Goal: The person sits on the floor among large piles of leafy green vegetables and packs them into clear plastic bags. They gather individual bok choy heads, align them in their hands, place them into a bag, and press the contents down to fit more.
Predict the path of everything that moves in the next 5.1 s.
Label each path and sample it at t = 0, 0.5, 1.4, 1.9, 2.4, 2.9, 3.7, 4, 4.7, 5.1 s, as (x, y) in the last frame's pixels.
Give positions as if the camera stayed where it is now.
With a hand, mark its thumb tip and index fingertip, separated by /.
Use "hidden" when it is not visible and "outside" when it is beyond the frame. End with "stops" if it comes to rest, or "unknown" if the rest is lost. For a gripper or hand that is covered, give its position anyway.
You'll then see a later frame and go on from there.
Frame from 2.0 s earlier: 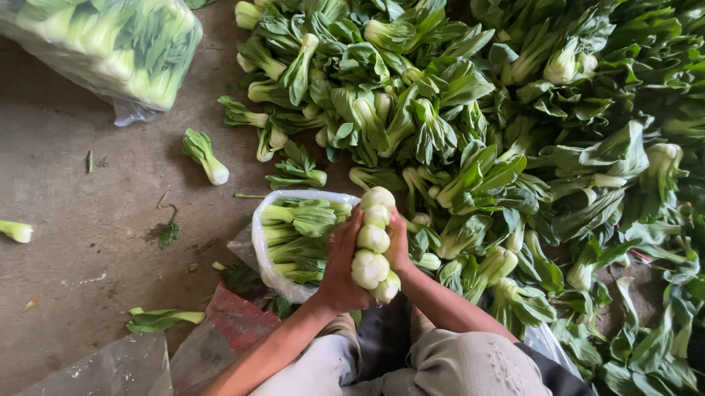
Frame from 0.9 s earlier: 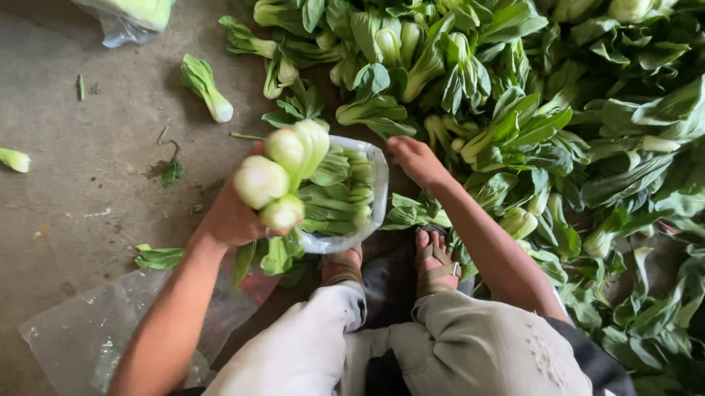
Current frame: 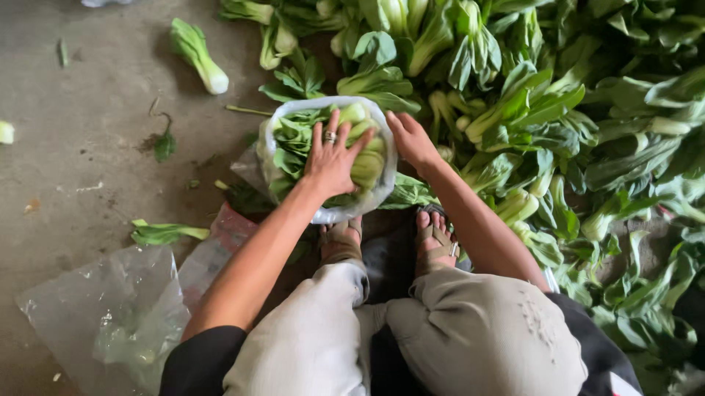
clear plastic bag of bok choy with rolled rim: (327, 160) (322, 168) (330, 177) (329, 179) (321, 175) (319, 174) (322, 176) (321, 174) (324, 176) (327, 172)
bunch of bok choy: (342, 154) (328, 147) (329, 157) (326, 161) (330, 168) (329, 157) (333, 171) (333, 171) (331, 163) (326, 165)
left hand: (357, 195)/(372, 132) (374, 178)/(380, 163) (352, 203)/(349, 194) (369, 151)/(365, 122) (354, 142)/(351, 115) (380, 162)/(369, 125) (305, 155)/(304, 137) (285, 177)/(277, 184) (295, 229)/(295, 237) (281, 122)/(268, 121)
right hand: (388, 114)/(383, 125) (388, 177)/(382, 166) (382, 186)/(382, 165) (379, 117)/(375, 122) (369, 123)/(365, 116) (390, 155)/(392, 161) (401, 151)/(371, 150) (370, 164)/(400, 124) (313, 207)/(287, 167) (305, 195)/(304, 144)

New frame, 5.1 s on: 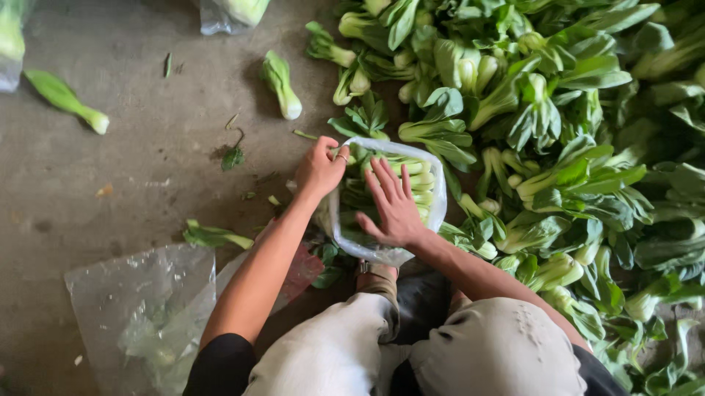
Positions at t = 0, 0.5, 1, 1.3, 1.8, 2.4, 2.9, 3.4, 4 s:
bunch of bok choy: hidden hidden hidden hidden hidden (430, 217) (412, 202) (404, 206) (387, 199)
bok choy head: hidden hidden hidden hidden hidden hidden (555, 133) (509, 217) (538, 220)
left hand: (343, 149)/(331, 146) (332, 147)/(331, 146) (346, 181)/(325, 174) (343, 181)/(324, 168) (367, 145)/(381, 126) (439, 231)/(447, 210) (439, 202)/(434, 194) (435, 206)/(424, 207) (415, 192)/(402, 191)
right hand: (356, 218)/(367, 171) (343, 215)/(355, 170) (352, 217)/(361, 162) (421, 198)/(424, 158) (434, 162)/(442, 140) (482, 98)/(490, 65) (513, 146)/(548, 132) (478, 210)/(489, 192) (458, 164)/(477, 136)

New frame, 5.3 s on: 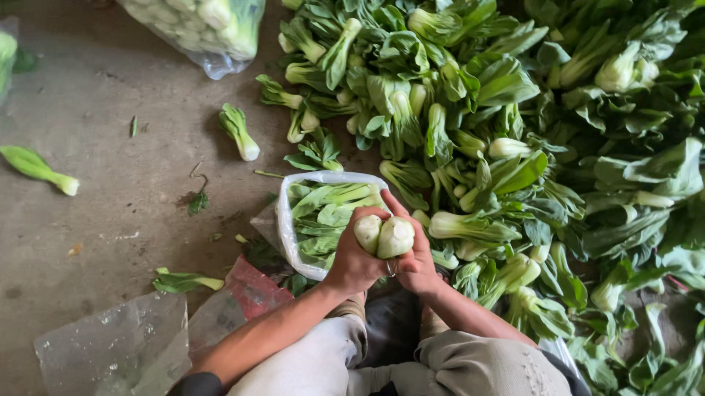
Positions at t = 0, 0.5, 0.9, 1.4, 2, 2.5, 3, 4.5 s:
bunch of bok choy: (383, 236) (382, 241) (369, 233) (340, 227) (342, 235) (335, 220) (360, 220) (380, 240)
pair of bok choy heads: hidden hidden hidden hidden (488, 125) (430, 120) (395, 223) hidden
left hand: (410, 270)/(389, 218) (405, 264)/(382, 220) (396, 250)/(366, 202) (366, 242)/(344, 210) (363, 251)/(349, 223) (358, 231)/(341, 206) (367, 233)/(340, 199) (404, 261)/(384, 229)
right hand: (408, 266)/(390, 208) (379, 278)/(378, 237) (365, 264)/(365, 246) (416, 119)/(444, 99) (464, 116)/(493, 109) (412, 117)/(431, 114) (375, 244)/(379, 205) (406, 265)/(406, 187)

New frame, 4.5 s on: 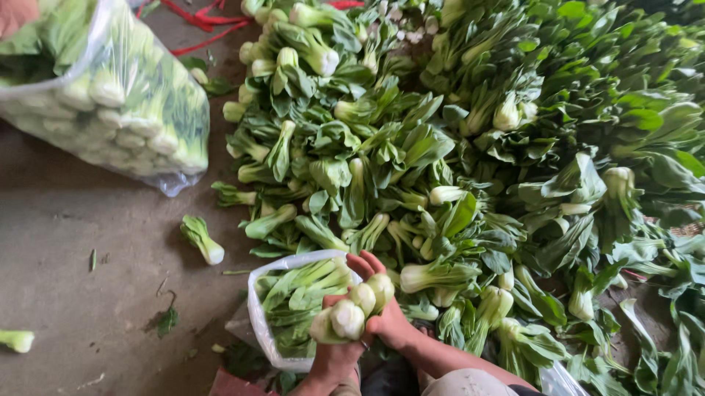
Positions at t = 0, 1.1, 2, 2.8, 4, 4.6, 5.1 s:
bunch of bok choy: (352, 309) (309, 297) (331, 263) (364, 286) (388, 285) (352, 278) (358, 278)
left hand: (382, 323)/(356, 296) (330, 313)/(326, 291) (352, 275)/(338, 256) (389, 318)/(343, 269) (402, 342)/(368, 257) (352, 289)/(343, 270) (368, 305)/(335, 270)
right hand: (377, 328)/(364, 252) (394, 253)/(389, 254) (392, 262)/(400, 241) (377, 333)/(377, 252) (388, 307)/(366, 253) (372, 305)/(370, 262) (363, 281)/(377, 244)

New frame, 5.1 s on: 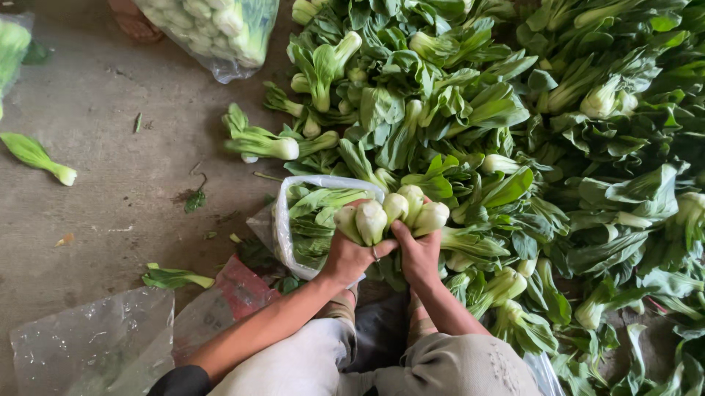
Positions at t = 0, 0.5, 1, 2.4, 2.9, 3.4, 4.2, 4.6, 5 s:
bunch of bok choy: (389, 218) (385, 220) (381, 219) (369, 208) (373, 216) (394, 209) (364, 210) (386, 203) (364, 205)
left hand: (393, 245)/(370, 203) (378, 243)/(374, 216) (387, 242)/(379, 215) (363, 218)/(360, 192) (369, 227)/(366, 203) (392, 226)/(384, 206) (377, 230)/(366, 206) (391, 218)/(377, 201) (379, 224)/(370, 200)
right hand: (393, 223)/(417, 193) (405, 232)/(413, 209) (431, 217)/(423, 196) (388, 237)/(390, 205) (387, 247)/(395, 218) (409, 222)/(411, 211) (421, 221)/(431, 201) (407, 214)/(424, 183) (357, 252)/(408, 190)

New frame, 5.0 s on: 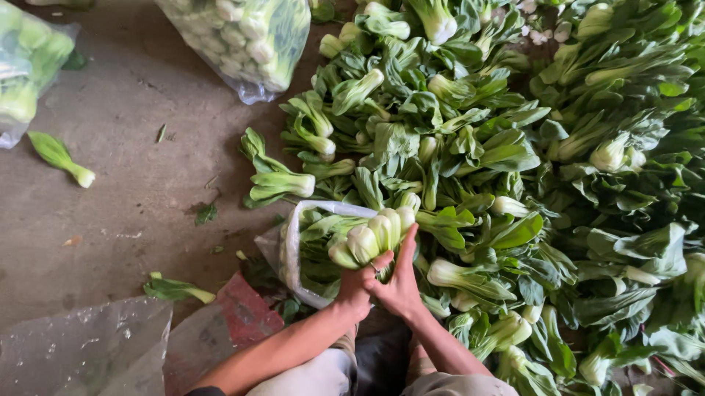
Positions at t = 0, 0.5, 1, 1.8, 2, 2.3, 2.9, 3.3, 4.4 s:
clear plastic bag of bok choy with rolled rim: (328, 253) (328, 253) (340, 257) (331, 253) (329, 252) (328, 253) (327, 247) (322, 255) (340, 264)
bunch of bok choy: (374, 236) (426, 277) (343, 268) (323, 250) (327, 249) (333, 252) (326, 243) (350, 244) (344, 247)
left hand: (388, 257)/(380, 232) (420, 342)/(418, 286) (296, 243)/(296, 246) (284, 265)/(288, 273) (281, 260)/(287, 276) (289, 265)/(291, 276) (313, 291)/(315, 305) (334, 314)/(334, 311) (311, 231)/(319, 227)
right hand: (363, 283)/(419, 225) (413, 308)/(416, 284) (357, 254)/(357, 221) (317, 292)/(296, 249) (302, 296)/(286, 266) (301, 292)/(290, 265) (314, 290)/(300, 275) (329, 277)/(321, 255) (335, 234)/(340, 208)

